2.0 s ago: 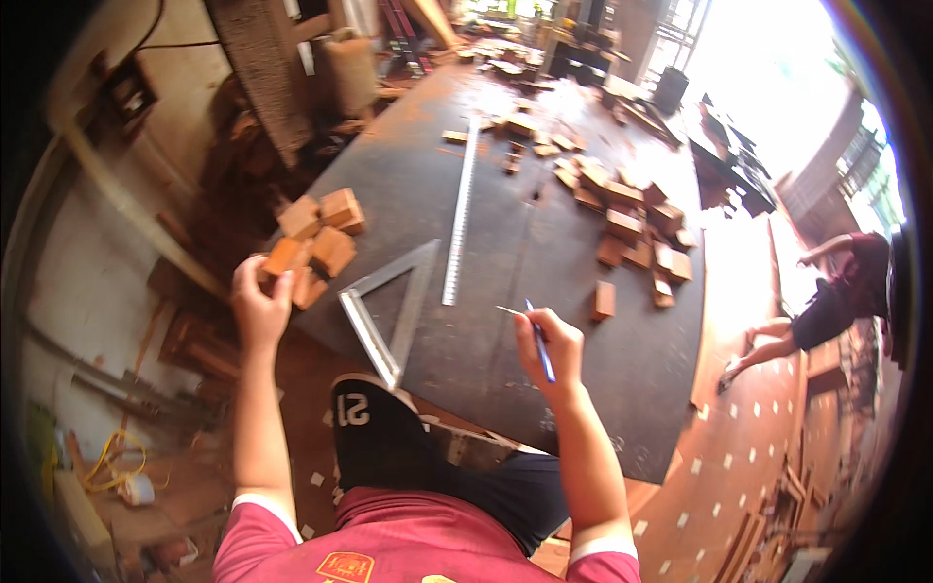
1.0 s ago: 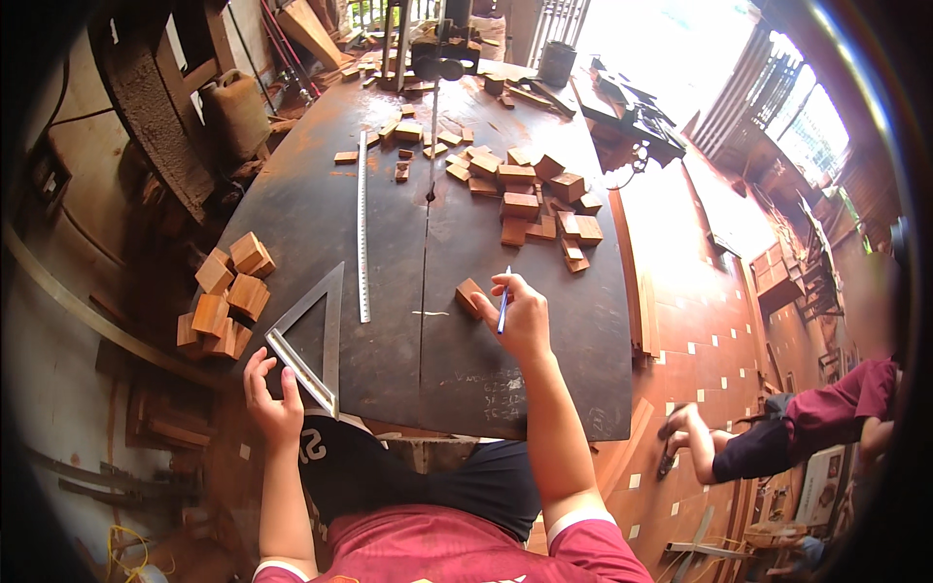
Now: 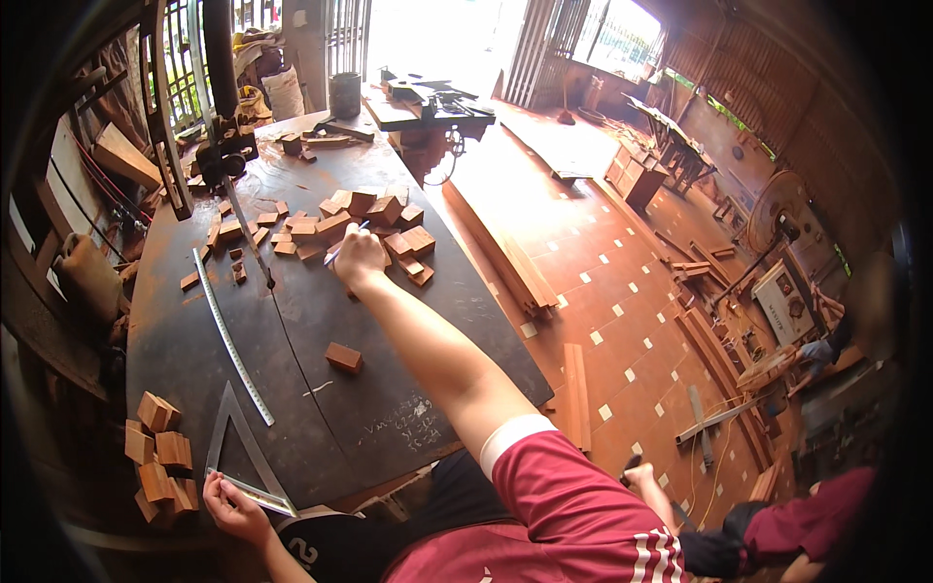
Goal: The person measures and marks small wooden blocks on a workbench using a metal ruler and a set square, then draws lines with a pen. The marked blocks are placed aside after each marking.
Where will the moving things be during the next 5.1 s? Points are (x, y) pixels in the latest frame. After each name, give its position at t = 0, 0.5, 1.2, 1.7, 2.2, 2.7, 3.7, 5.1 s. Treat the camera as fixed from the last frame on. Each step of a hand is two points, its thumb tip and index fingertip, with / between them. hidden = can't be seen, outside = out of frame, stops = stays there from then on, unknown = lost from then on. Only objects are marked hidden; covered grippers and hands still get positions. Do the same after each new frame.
blue ballpoint pen: (344, 243) (360, 355) (341, 400) (337, 399) (337, 399) (335, 402) (329, 428) (353, 436)
long metal ruler: (226, 338) (226, 338) (226, 338) (225, 335) (227, 339) (242, 360) (256, 368) (260, 372)
square brown wooden block: (324, 335) (318, 381) (319, 417) (321, 414) (321, 412) (320, 416) (313, 448) (314, 448)
left hand: (221, 485)/(218, 478) (230, 481)/(225, 475) (248, 436)/(235, 431) (272, 416)/(264, 425) (268, 422)/(266, 427) (285, 445)/(285, 449) (306, 467)/(308, 469) (312, 467)/(314, 471)
right hand: (335, 252)/(354, 235) (328, 377)/(330, 347) (355, 420)/(314, 391) (345, 422)/(313, 390) (342, 424)/(312, 389) (338, 431)/(311, 394) (332, 460)/(305, 422) (328, 450)/(336, 442)

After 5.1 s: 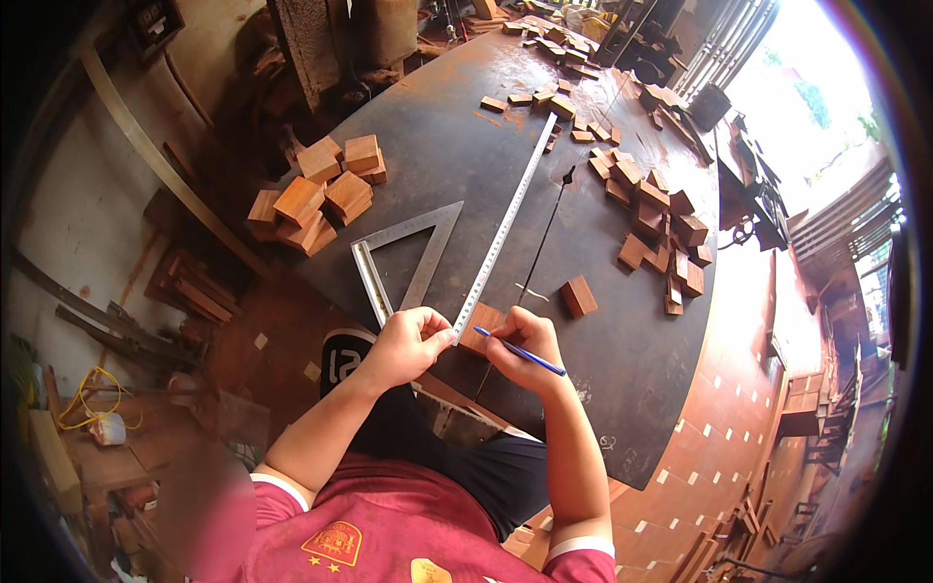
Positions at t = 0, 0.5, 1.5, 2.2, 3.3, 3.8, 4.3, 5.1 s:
right hand: (488, 338)/(501, 340) (488, 333)/(502, 337) (484, 336)/(498, 339) (485, 336)/(500, 340) (497, 325)/(512, 332) stops

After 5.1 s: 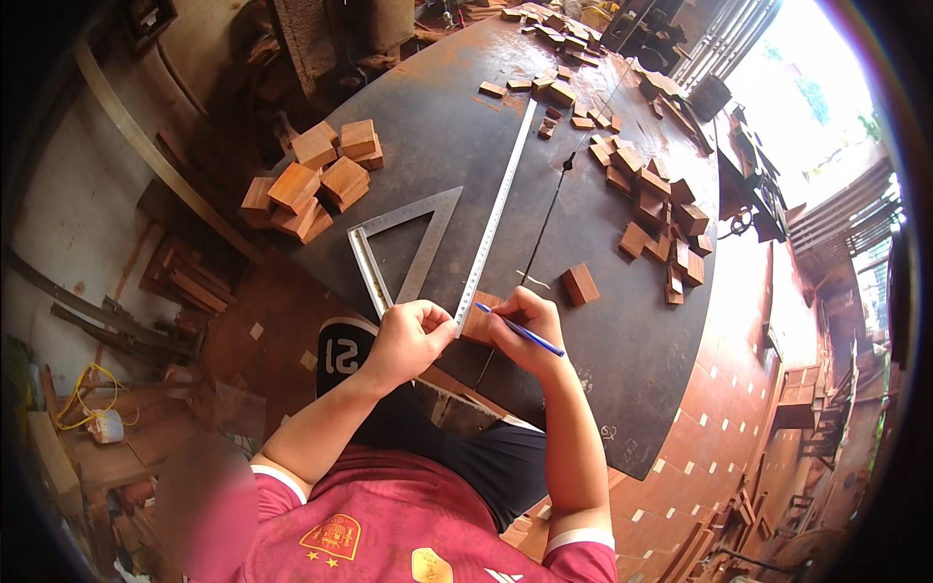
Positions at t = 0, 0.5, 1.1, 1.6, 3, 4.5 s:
blue ballpoint pen: (519, 329) (516, 330) (517, 331) (545, 311) (490, 312) (510, 297)
long metal ruler: (496, 213) (496, 213) (494, 206) (492, 200) (504, 187) (504, 187)
metal triangular set square: (401, 252) (401, 252) (401, 252) (401, 252) (381, 256) (404, 276)
right hand: (490, 315)/(502, 319) (486, 317)/(498, 321) (488, 316)/(499, 323) (510, 293)/(515, 294) (474, 354)/(481, 293) (485, 331)/(503, 286)

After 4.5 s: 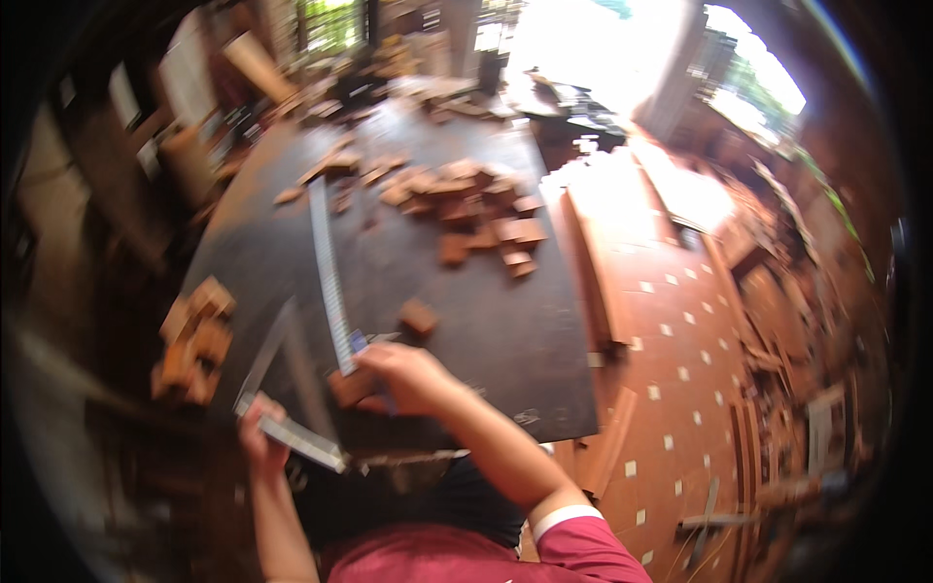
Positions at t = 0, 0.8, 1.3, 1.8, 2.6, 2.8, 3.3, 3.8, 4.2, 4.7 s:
blue ballpoint pen: (370, 364) (378, 391) (375, 388) (391, 383) stops
metal triangular set square: (289, 391) (308, 398) (308, 399) (317, 399) stops
left hand: (256, 402)/(258, 416) (275, 402)/(283, 417) (277, 402)/(286, 415) (288, 403)/(297, 408) (291, 405)/(300, 413) (291, 406)/(300, 410) (291, 406)/(299, 415) (290, 406)/(300, 416) (290, 406)/(299, 414) (291, 407)/(302, 409)
right hand: (368, 401)/(359, 359) (368, 415)/(352, 380) (365, 414)/(352, 375) (365, 385)/(358, 367) (366, 382)/(378, 383) stops

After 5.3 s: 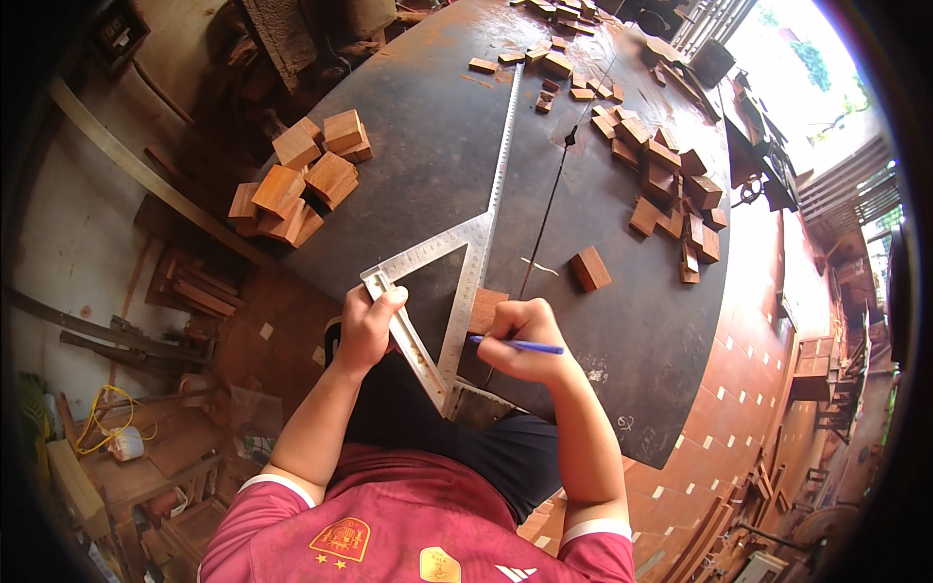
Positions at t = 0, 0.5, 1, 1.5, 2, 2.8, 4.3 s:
blue ballpoint pen: (516, 344) (551, 317) (540, 317) (536, 320) (528, 346) (556, 279) (582, 292)
metal triangular set square: (433, 302) (445, 304) (449, 305) (449, 305) (447, 304) (411, 235) (411, 235)
square brown wooden block: (480, 312) (480, 312) (480, 312) (480, 312) (480, 312) (480, 312) (321, 281)
left hand: (397, 291)/(403, 303) (407, 295)/(410, 310) (412, 295)/(418, 310) (413, 294)/(417, 308) (411, 293)/(411, 310) (339, 236)/(344, 227) (275, 311)/(333, 263)
right hand: (488, 337)/(506, 342) (522, 300)/(535, 311) (513, 301)/(527, 312) (508, 302)/(525, 312) (500, 343)/(520, 348) (537, 265)/(540, 260) (559, 280)/(563, 281)

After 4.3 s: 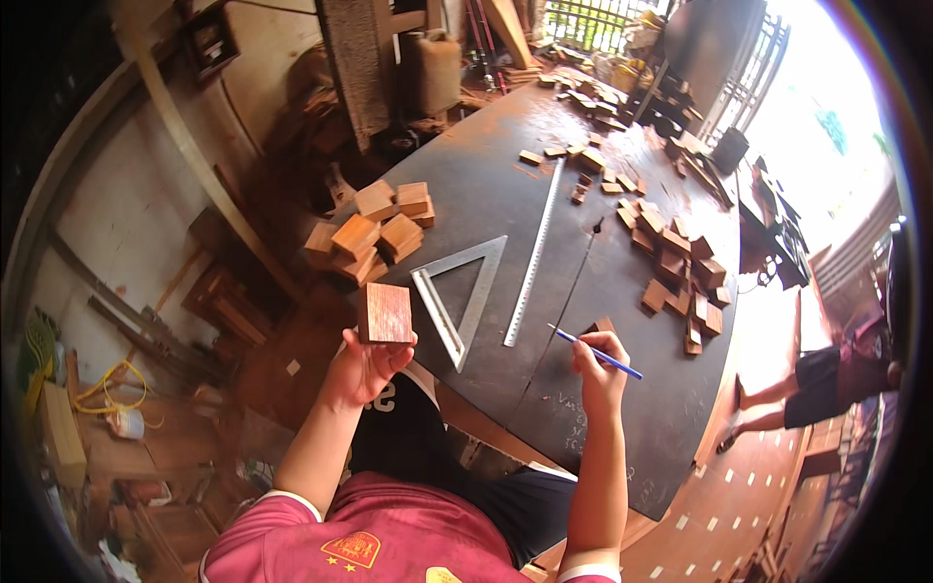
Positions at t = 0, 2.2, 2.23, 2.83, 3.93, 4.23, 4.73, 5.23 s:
blue ballpoint pen: (596, 353) (583, 359) (580, 359) (569, 358) (549, 365) stops
long metal ruler: (536, 251) (536, 251) (536, 251) (537, 247) (508, 269) (511, 276) (514, 276) (521, 268)
square brown wooden block: (386, 315) (542, 360) (541, 359) (547, 354) (524, 366) stops
left hand: (344, 330)/(395, 304) (520, 355)/(538, 350) (519, 354)/(535, 348) (513, 337)/(494, 332) (461, 361)/(460, 364) (468, 372)/(465, 373) (473, 376)/(472, 373) (473, 373)/(472, 370)
right hand: (578, 342)/(581, 343) (545, 374)/(563, 335) (541, 379)/(560, 335) (543, 377)/(559, 335) (516, 391)/(533, 348) stops

